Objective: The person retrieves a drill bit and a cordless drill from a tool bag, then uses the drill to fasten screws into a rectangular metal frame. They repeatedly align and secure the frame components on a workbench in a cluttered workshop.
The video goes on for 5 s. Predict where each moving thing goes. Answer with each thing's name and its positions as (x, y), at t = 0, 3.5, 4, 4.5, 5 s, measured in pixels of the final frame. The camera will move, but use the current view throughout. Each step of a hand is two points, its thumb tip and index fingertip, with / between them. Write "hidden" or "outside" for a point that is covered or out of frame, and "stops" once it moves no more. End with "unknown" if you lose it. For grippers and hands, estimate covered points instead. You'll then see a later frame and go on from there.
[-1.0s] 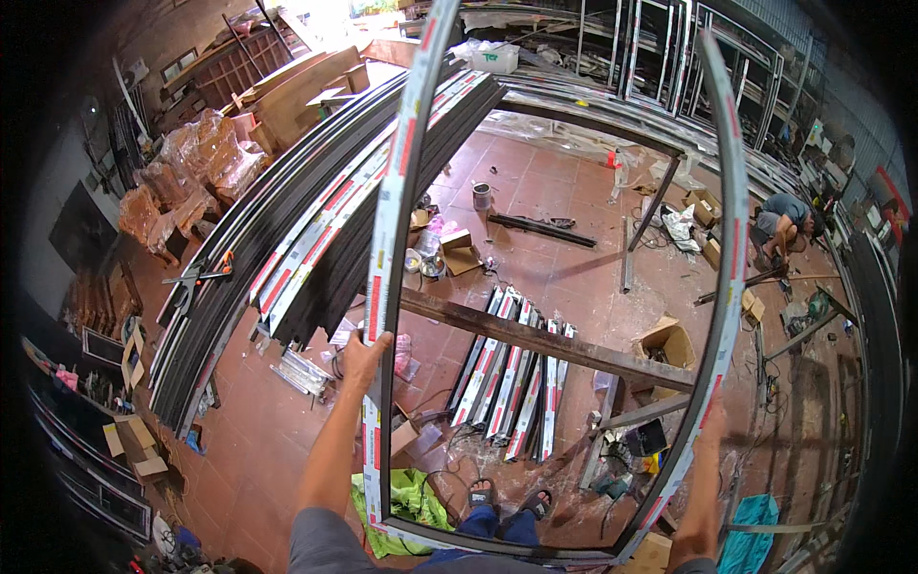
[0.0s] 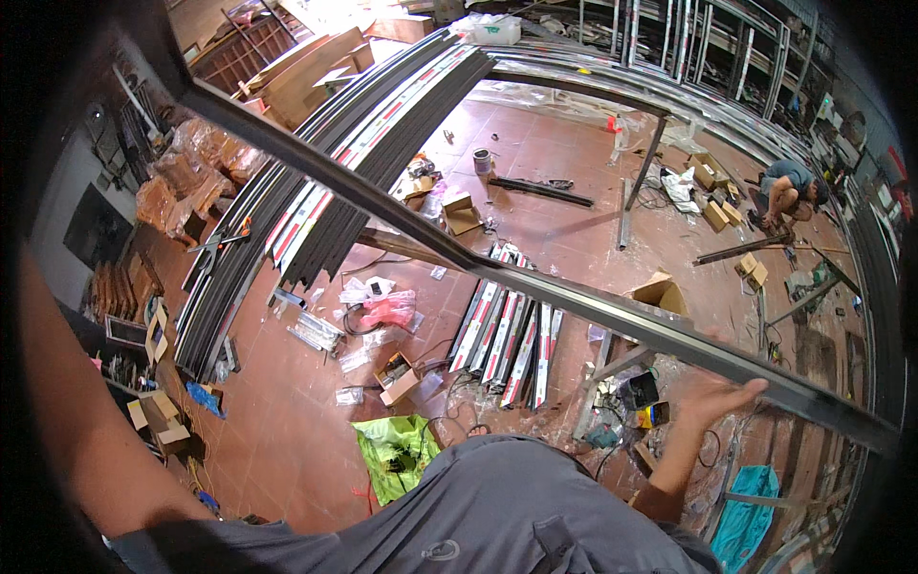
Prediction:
large black aluminium frame with white protective tape: (480, 267) (470, 332) (373, 529) (466, 400) (533, 208)
left hand: (157, 110)/(138, 60) (487, 396)/(520, 398) (217, 326)/(284, 295) (150, 264)/(177, 241) (257, 163)/(280, 159)

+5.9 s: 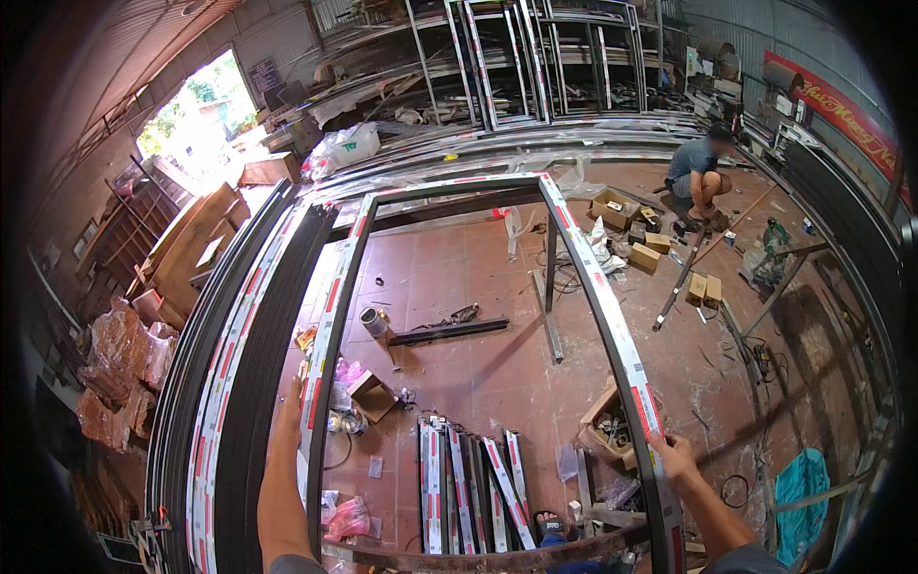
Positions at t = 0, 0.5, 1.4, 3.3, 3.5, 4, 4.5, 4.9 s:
large black aluminium frame with white protective tape: (470, 344) (463, 348) (464, 465) hidden (466, 449) stops
short mitred aluminium profile with white and red tape: (509, 492) (509, 492) (509, 492) (525, 551) outside outside outside outside
left hand: (294, 376)/(310, 381) (319, 382)/(306, 372) (332, 491)/(306, 462) (412, 522)/(396, 510) (418, 554)/(396, 540) outside outside outside
right hand: (654, 434)/(649, 439) (637, 403)/(648, 385) (644, 493)/(675, 453) outside outside outside outside outside

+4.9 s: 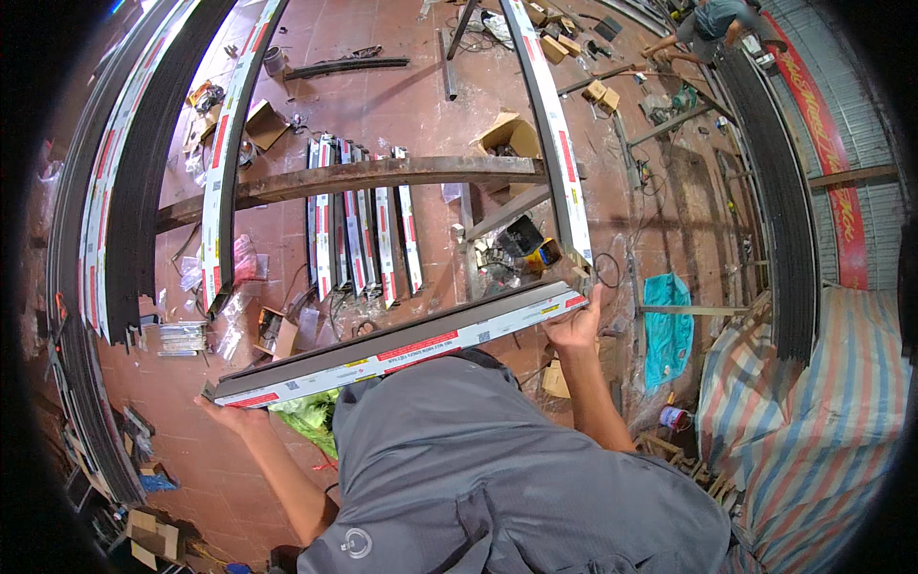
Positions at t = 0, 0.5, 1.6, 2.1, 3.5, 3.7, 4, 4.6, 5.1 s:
short mitred aluminium profile with white and red tape: (409, 346) (401, 368) (391, 326) (385, 311) (381, 301) (378, 301) (383, 298) (379, 303) (395, 304)
left hand: (196, 399)/(213, 374) (166, 400)/(171, 403) (189, 357)/(200, 345) (181, 342)/(191, 331) (170, 332)/(183, 321) (169, 337)/(182, 326) (172, 331)/(185, 318) (182, 324)/(197, 306) (206, 342)/(219, 328)
right hand: (600, 285)/(570, 274) (632, 259)/(632, 273) (569, 304)/(553, 284) (572, 295)/(564, 279) (566, 281)/(552, 273) (564, 281)/(552, 272) (566, 281)/(552, 271) (557, 266)/(551, 258) (624, 264)/(609, 259)

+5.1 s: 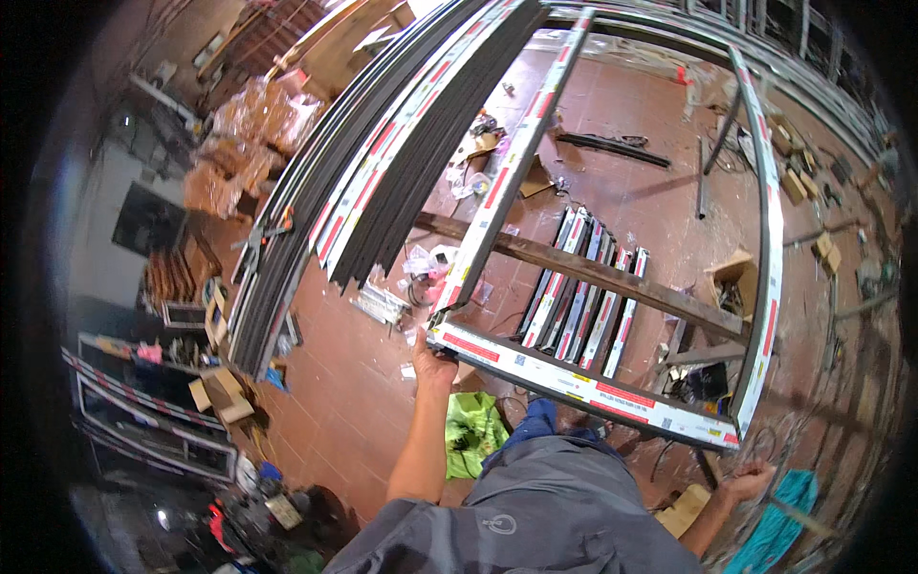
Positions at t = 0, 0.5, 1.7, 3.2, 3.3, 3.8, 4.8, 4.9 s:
short mitred aluminium profile with white and red tape: (581, 389) (584, 374) (587, 356) (596, 364) (595, 360) (589, 349) (594, 366) (594, 366)
left hand: (415, 327)/(432, 324) (450, 326)/(449, 320) (453, 319)/(456, 317) (456, 320)/(459, 319) (457, 318)/(458, 318) (438, 328)/(452, 318) (434, 333)/(458, 326) (439, 341)/(464, 333)
right hand: (772, 453)/(764, 441) (498, 304)/(484, 274) (480, 301)/(451, 281) (479, 306)/(452, 285) unknown

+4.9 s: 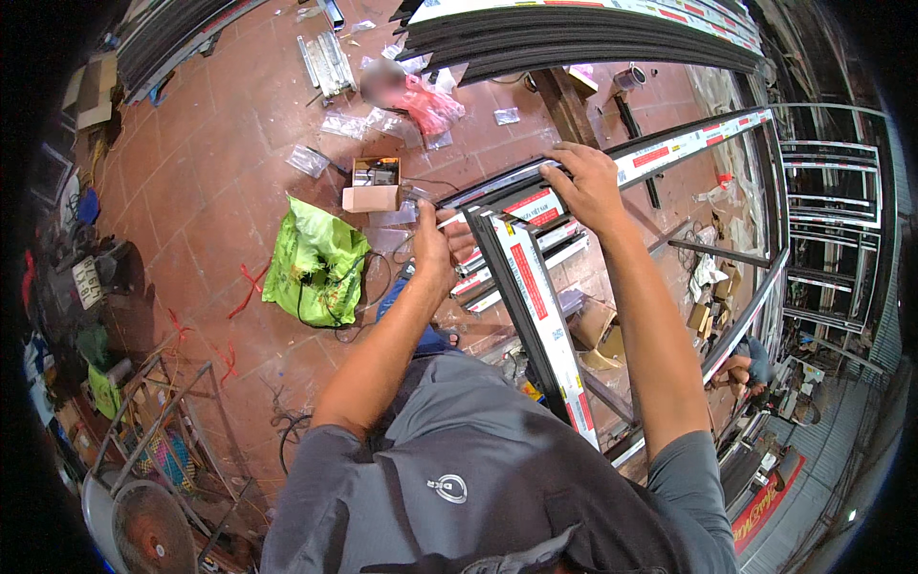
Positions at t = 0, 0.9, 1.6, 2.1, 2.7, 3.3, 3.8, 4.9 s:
large black aluminium frame with white protective tape: (674, 250) (664, 245) (664, 245) (664, 245) (684, 269) stops
left hand: (423, 202)/(454, 213) (402, 161)/(405, 166) (417, 129)/(413, 116) (623, 349)/(628, 337) (607, 447)/(615, 426) (606, 448)/(614, 426) (607, 449)/(615, 428) (582, 457)/(604, 446)
right hand: (542, 172)/(546, 161) (665, 388)/(661, 380) (563, 460)/(560, 458) (568, 461)/(565, 452) (513, 460)/(523, 435) (570, 442)/(584, 426) (570, 443)/(564, 442) (572, 440)/(557, 439)

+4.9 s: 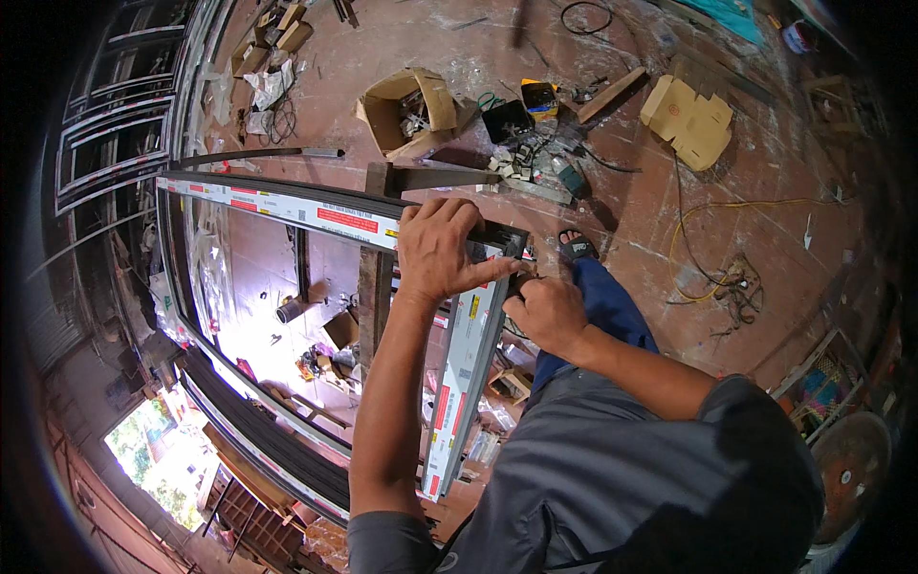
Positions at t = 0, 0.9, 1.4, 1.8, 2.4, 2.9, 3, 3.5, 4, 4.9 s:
large black aluminium frame with white protective tape: (294, 301) (291, 300) (283, 304) (285, 304) (293, 308) (292, 309) (298, 308) (338, 307) (338, 307) (314, 317)
left hand: (516, 268)/(474, 225) (494, 223)/(470, 217) (325, 297)/(388, 283) (385, 283)/(392, 270) (473, 220)/(449, 213) (475, 211)/(452, 214) (478, 207)/(456, 211) (481, 386)/(462, 378) (457, 474)/(457, 466) (448, 468)/(457, 464)
right hand: (510, 299)/(528, 307) (506, 292)/(527, 306) (480, 271)/(493, 260) (487, 267)/(492, 262) (507, 281)/(506, 293) (553, 244)/(524, 264) (520, 233)/(483, 249) (623, 98)/(608, 116) (362, 446)/(361, 440) (405, 479)/(400, 466)

